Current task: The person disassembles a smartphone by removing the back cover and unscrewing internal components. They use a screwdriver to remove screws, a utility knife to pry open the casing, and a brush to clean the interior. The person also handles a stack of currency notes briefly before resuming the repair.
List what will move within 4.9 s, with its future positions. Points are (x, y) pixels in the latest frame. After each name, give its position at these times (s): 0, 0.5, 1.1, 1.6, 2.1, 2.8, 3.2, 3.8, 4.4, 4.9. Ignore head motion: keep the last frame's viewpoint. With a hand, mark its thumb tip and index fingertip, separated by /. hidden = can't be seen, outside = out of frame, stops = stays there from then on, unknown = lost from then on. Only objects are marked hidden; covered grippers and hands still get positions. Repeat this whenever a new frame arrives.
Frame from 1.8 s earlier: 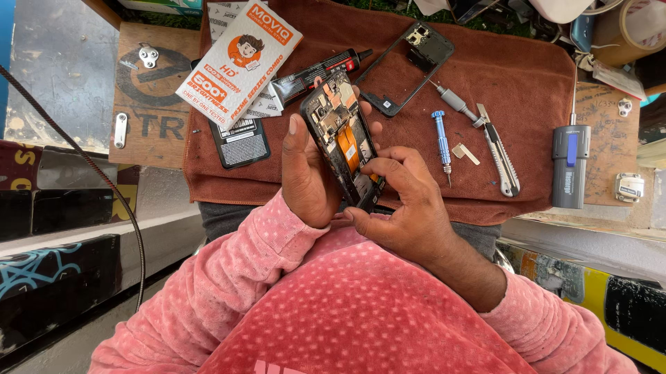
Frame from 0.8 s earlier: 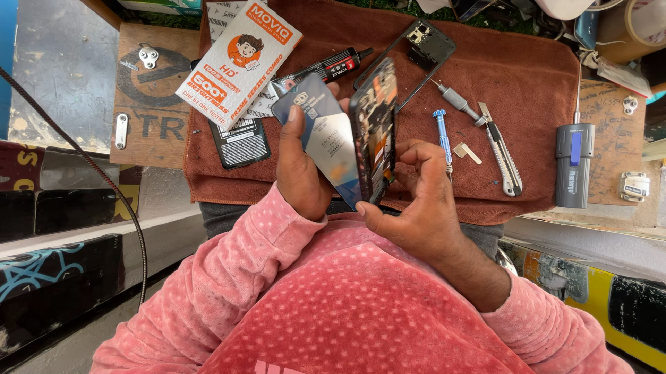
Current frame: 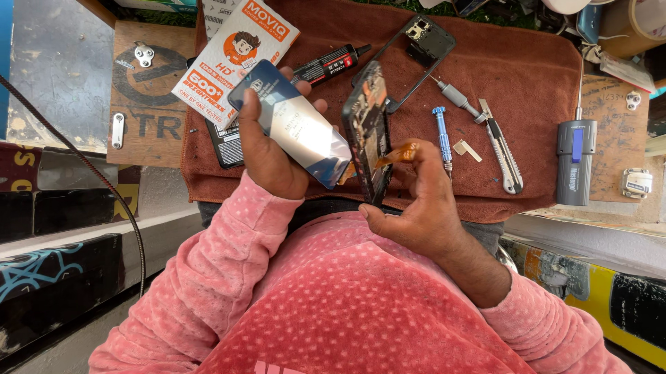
phone chassis with metal plate: (368, 133) (369, 125) (366, 123) (371, 120) (435, 111) (387, 120) (281, 154) (285, 168) (301, 157) (337, 152)
blue replacement screen with orange flex cable: (291, 124) (287, 123) (286, 123) (268, 114) (235, 102) (221, 79) (213, 78) stops
black plastic phone back frame: (408, 61) (408, 61) (408, 61) (408, 61) (408, 61) (408, 61) (408, 61) (430, 25) (554, 47) (543, 45)
small copper-coloured circuit board: (367, 99) (368, 87) (363, 86) (370, 81) (377, 75) (388, 66) (388, 66) (417, 66) (522, 102) (524, 97)
white and orange MOVIQ box: (235, 62) (235, 62) (235, 62) (235, 62) (235, 62) (221, 39) (211, 40) stops
left hand: (245, 94)/(285, 74) (242, 89)/(282, 73) (243, 89)/(279, 75) (226, 86)/(255, 66) (213, 66)/(230, 58) (237, 68)/(199, 10) (260, 97)/(290, 72) (239, 96)/(319, 91) (257, 76)/(341, 86) (285, 72)/(373, 72)
right hand: (362, 209)/(397, 145) (363, 206)/(393, 147) (364, 203)/(402, 145) (366, 200)/(398, 145) (411, 188)/(433, 135) (406, 173)/(395, 139) (366, 143)/(367, 125) (411, 88)/(417, 55) (519, 115)/(524, 89) (467, 160)/(478, 155)

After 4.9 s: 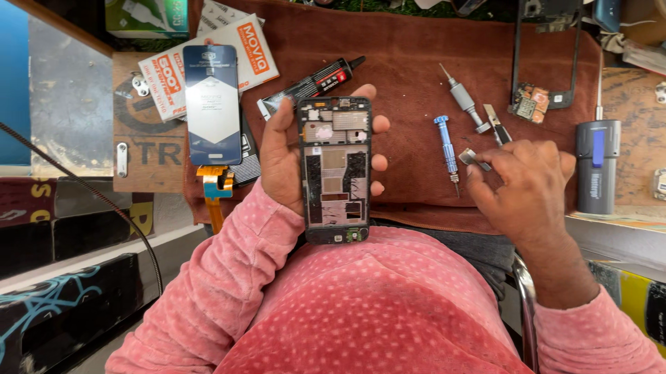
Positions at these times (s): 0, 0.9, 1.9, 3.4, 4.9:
phone chassis with metal plate: (336, 169) (386, 140) (382, 157) (356, 152) (362, 142)
silver utility knife: (505, 145) (504, 151) (488, 178) (519, 156) (519, 156)
blue precision screwdriver: (447, 151) (447, 151) (447, 151) (466, 168) (450, 194)
left hand: (281, 96)/(368, 88) (351, 132)/(347, 96) (345, 176)/(344, 103) (373, 182)/(401, 140) (384, 208)/(413, 145)
right hand: (473, 168)/(483, 162) (488, 155)/(495, 157) (484, 170)/(486, 149) (443, 159)/(455, 150) (431, 182)/(450, 178)

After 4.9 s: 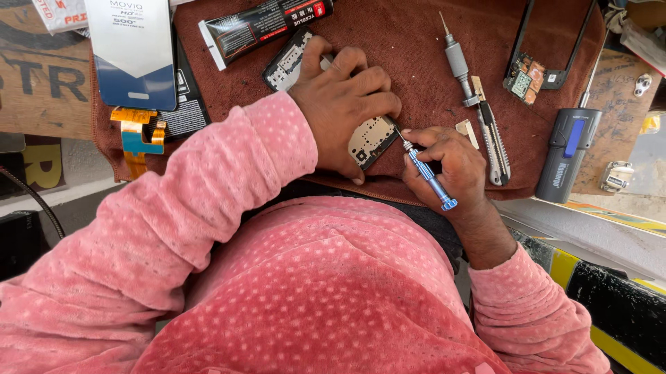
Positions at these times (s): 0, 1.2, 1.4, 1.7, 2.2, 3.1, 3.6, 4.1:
phone chassis with metal plate: (333, 101) (335, 103) (333, 104) (336, 103) (337, 102) (347, 109) (349, 109) (357, 109)
left hand: (350, 180)/(392, 111) (360, 187)/(389, 125) (360, 188)/(389, 123) (357, 185)/(387, 123) (352, 186)/(392, 120) (344, 178)/(386, 118) (344, 177)/(386, 119) (347, 174)/(378, 112)

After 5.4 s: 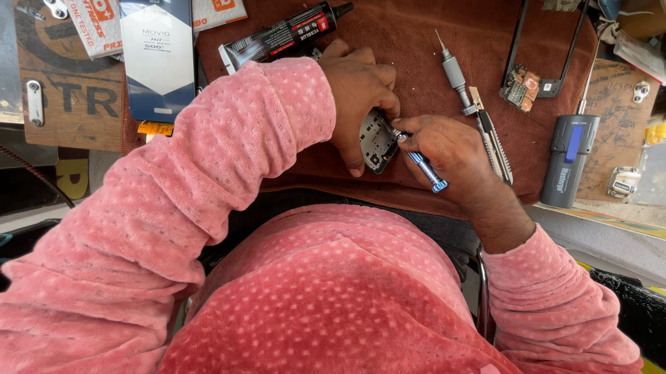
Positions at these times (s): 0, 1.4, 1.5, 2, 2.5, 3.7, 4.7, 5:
phone chassis with metal plate: (359, 117) (358, 121) (359, 122) (354, 124) (354, 118) (338, 114) (347, 108) (347, 108)
silver utility knife: (491, 137) (491, 137) (491, 137) (491, 137) (491, 137) (495, 133) (382, 181) (387, 172)
blue precision screwdriver: (420, 162) (432, 162) (432, 167) (426, 163) (424, 164) (448, 114) stops
left hand: (351, 182)/(384, 122) (351, 181)/(378, 118) (351, 180)/(379, 118) (350, 179)/(378, 118) (348, 176)/(380, 117) (387, 129)/(379, 121) (361, 104)/(376, 100) (323, 82)/(353, 77)
right hand: (402, 154)/(405, 144) (403, 150)/(425, 145) (401, 152)/(424, 149) (397, 148)/(419, 144) (399, 149)/(420, 147) (473, 124)/(490, 119) (393, 170)/(395, 145) (373, 183)/(381, 160)

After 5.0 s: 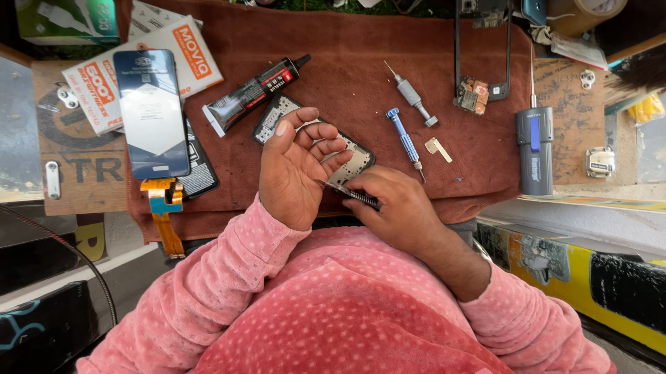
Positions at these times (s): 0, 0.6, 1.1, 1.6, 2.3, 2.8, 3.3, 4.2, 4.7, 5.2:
silver utility knife: (356, 194) (297, 164) (292, 179) (231, 126) (324, 165) (351, 179) (350, 183) (357, 191) (357, 192) (343, 218)
small black phone component: hidden hidden hidden hidden (385, 151) (386, 143) (380, 153) (387, 166) stops
left hand: (283, 127)/(311, 116) (291, 129)/(314, 137) (288, 142)/(311, 149) (165, 90)/(202, 85) (323, 173)/(347, 179) (352, 190)/(367, 201) (353, 191)/(359, 199) (360, 206)/(350, 200) (357, 208)/(349, 202) (366, 191)/(369, 214)
right hand: (348, 206)/(350, 184) (405, 154)/(413, 144) (439, 132)/(442, 119) (330, 212)/(352, 220) (387, 157)/(396, 144) (407, 138)/(395, 126) (399, 153)/(390, 136) (397, 171)/(402, 158) (399, 175)/(402, 163) (402, 166)/(399, 158)

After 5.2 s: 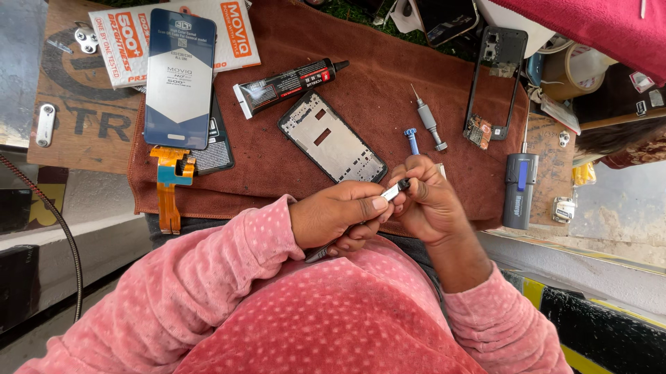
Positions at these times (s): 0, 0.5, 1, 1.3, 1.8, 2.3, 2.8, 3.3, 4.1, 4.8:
phone chassis with metal plate: (333, 143) (333, 143) (333, 143) (333, 143) (333, 143) (333, 143) (350, 137) (347, 142) (341, 135) (341, 136)
silver utility knife: (356, 220) (345, 168) (350, 177) (354, 139) (333, 102) (414, 189) (428, 189) (405, 138) hidden hidden
small black phone component: (404, 184) (388, 169) (370, 204) (382, 219) (411, 192) (442, 162) stops
left hand: (384, 199)/(381, 221) (376, 186)/(370, 169) (359, 192)/(354, 195) (365, 151)/(356, 149) (339, 63)/(360, 68) (412, 157)/(426, 109) (363, 118)/(365, 91) (318, 217)/(338, 141) (325, 203)/(331, 146) (326, 203)/(332, 146)
right hand: (416, 181)/(415, 174) (401, 169)/(405, 160) (383, 207)/(383, 198) (397, 223)/(393, 218) (421, 199)/(416, 193) (429, 170)/(403, 155) (442, 166)/(416, 166) (395, 131)/(399, 124) (357, 97)/(349, 77) (349, 99)/(346, 87)

